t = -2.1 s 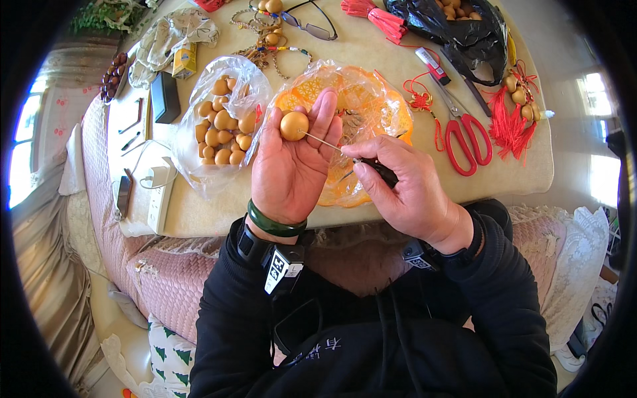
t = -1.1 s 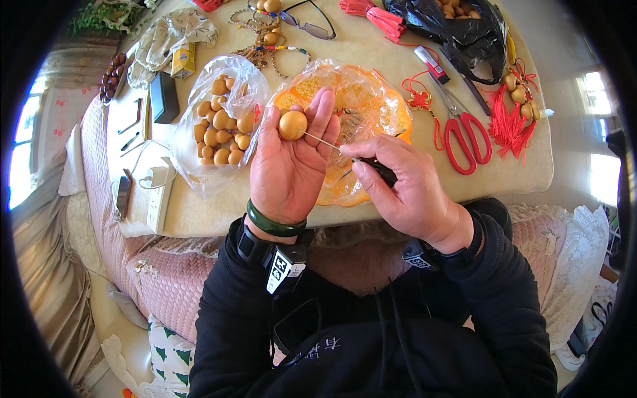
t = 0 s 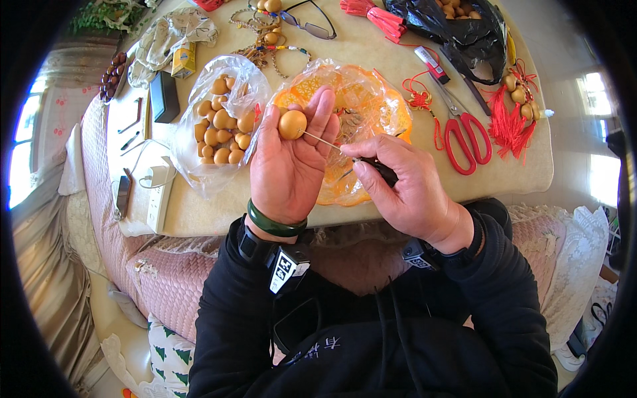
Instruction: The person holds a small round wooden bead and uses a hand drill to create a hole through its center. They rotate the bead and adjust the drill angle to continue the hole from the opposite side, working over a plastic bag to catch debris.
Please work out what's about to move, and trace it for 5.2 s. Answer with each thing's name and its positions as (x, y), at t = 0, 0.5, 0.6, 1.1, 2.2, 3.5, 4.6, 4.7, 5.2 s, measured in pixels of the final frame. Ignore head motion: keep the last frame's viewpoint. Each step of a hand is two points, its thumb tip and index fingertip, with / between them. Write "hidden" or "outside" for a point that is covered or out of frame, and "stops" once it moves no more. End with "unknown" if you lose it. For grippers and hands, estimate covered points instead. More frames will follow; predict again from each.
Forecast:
black-handled awl (hand drill): (358, 159) (359, 161) (360, 161) hidden (352, 167) stops
left hand: (269, 108)/(294, 107) (267, 110)/(291, 107) (269, 110)/(295, 110) (271, 110)/(294, 113) (269, 115)/(284, 113) (267, 109)/(282, 117) unknown

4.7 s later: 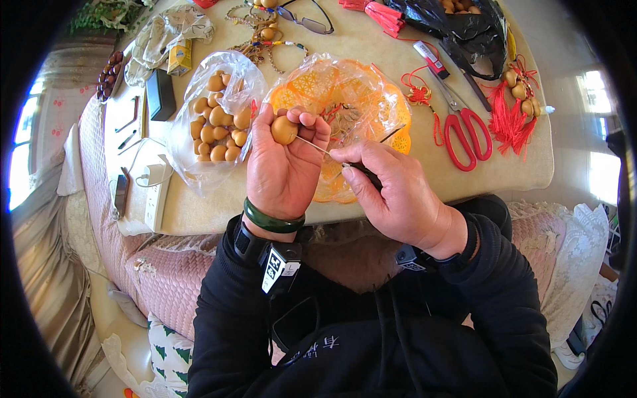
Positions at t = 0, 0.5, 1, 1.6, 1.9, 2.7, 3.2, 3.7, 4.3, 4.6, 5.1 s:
black-handled awl (hand drill): (346, 164) (349, 165) (346, 163) (345, 166) (341, 164) (343, 163) (336, 162) (336, 161) (333, 162) (326, 159) (321, 153)
right hand: (351, 172)/(340, 154) (353, 172)/(342, 156) (351, 170)/(343, 160) (345, 179)/(338, 162) (341, 171)/(331, 157) (340, 176)/(335, 164) (344, 169)/(333, 157) (342, 166)/(330, 162) (339, 165)/(330, 158) (331, 178)/(326, 157) (335, 174)/(326, 156)

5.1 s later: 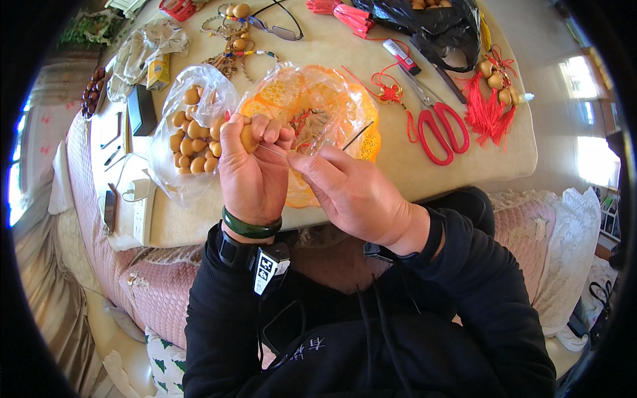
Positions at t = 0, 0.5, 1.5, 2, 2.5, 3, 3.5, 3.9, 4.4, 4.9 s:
black-handled awl (hand drill): (292, 159) (293, 161) (304, 168) (300, 166) (303, 165) (304, 165) (311, 155) (313, 162) stops
left hand: (233, 115)/(246, 130) (232, 116)/(244, 128) (230, 117)/(242, 128) (231, 116)/(243, 128) (232, 117)/(243, 128) (231, 116)/(243, 128) (230, 114)/(245, 118) (229, 115)/(254, 116) stops
right hand: (306, 178)/(296, 162) (305, 178)/(299, 163) (306, 173)/(296, 158) (308, 174)/(293, 164) (312, 167)/(300, 160) (310, 167)/(299, 163) (313, 162)/(304, 156) (318, 169)/(310, 157) stops

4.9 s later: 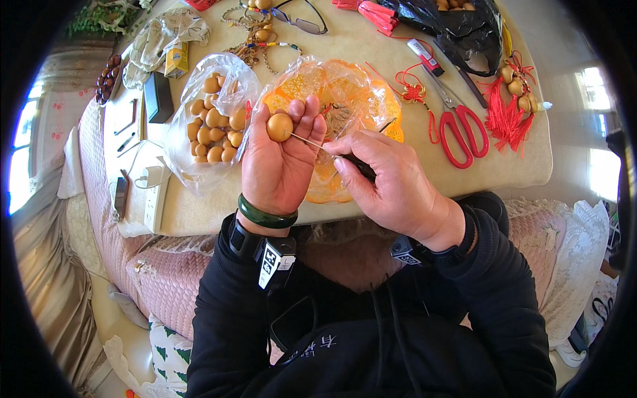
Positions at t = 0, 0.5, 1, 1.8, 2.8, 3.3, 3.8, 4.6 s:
small tan gourd-shaped wooden bead: (280, 126) (278, 128) (275, 128) (268, 127) stops
black-handled awl (hand drill): (338, 156) (334, 160) (332, 162) (327, 161) (332, 166) (323, 160) (325, 158) (331, 164)
left hand: (260, 105)/(282, 110) (260, 106)/(275, 117) (258, 105)/(272, 119) (253, 106)/(267, 122) (254, 106)/(267, 122) (252, 108)/(262, 112) (252, 106)/(265, 119) (252, 106)/(269, 121)
right hand: (343, 163)/(335, 150) (337, 165)/(331, 157) (332, 166)/(325, 155) (335, 160)/(323, 153) (336, 156)/(331, 159) (335, 173)/(331, 159) (330, 168)/(324, 155) (337, 163)/(326, 162)

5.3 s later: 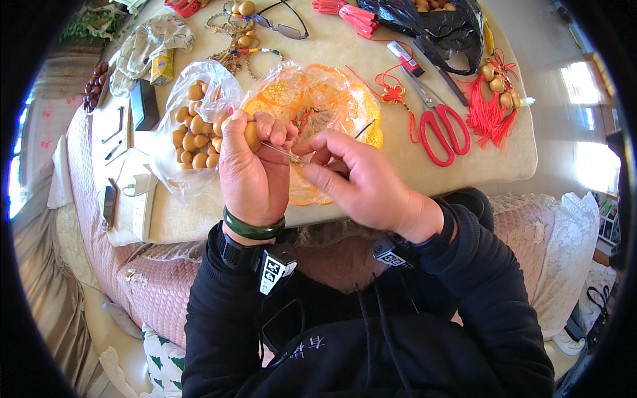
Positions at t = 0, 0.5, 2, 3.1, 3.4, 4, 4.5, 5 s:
black-handled awl (hand drill): (305, 164) (307, 160) (292, 153) (294, 158) (306, 167) (304, 163) (309, 166) (302, 152)
right hand: (306, 168)/(299, 150) (307, 167)/(296, 150) (320, 175)/(303, 158) (305, 174)/(294, 156) (305, 177)/(290, 160) (302, 167)/(292, 151) (314, 160)/(304, 160) (322, 175)/(307, 154)

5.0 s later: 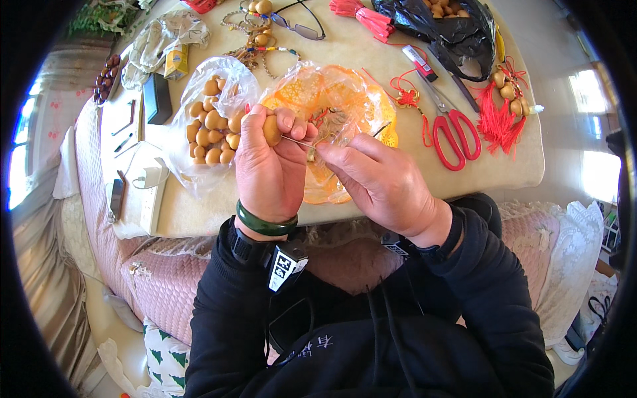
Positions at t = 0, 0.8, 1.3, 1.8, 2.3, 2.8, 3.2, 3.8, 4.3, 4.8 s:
small tan gourd-shaped wooden bead: (271, 129) (269, 128) (271, 128) (264, 127) (263, 128) (270, 122) (281, 112) (285, 121) (290, 119) (297, 63)
black-handled awl (hand drill): (318, 150) (325, 160) (325, 158) (323, 162) (324, 162) (328, 155) (336, 146) (338, 140) (347, 133) (369, 109)
left hand: (255, 106)/(271, 120) (254, 107)/(269, 124) (256, 106)/(269, 120) (250, 106)/(262, 121) (251, 106)/(264, 121) (258, 101)/(273, 109) (261, 102)/(284, 99) (269, 107)/(289, 107) (271, 107)/(297, 104) (309, 140)/(331, 100)
right hand: (337, 174)/(324, 153) (335, 159)/(323, 155) (331, 158)/(321, 144) (322, 170)/(316, 160) (337, 159)/(328, 156) (334, 153)/(320, 153) (338, 155)/(326, 139) (370, 140)/(339, 121) (392, 124)/(351, 127) (404, 118)/(376, 101)

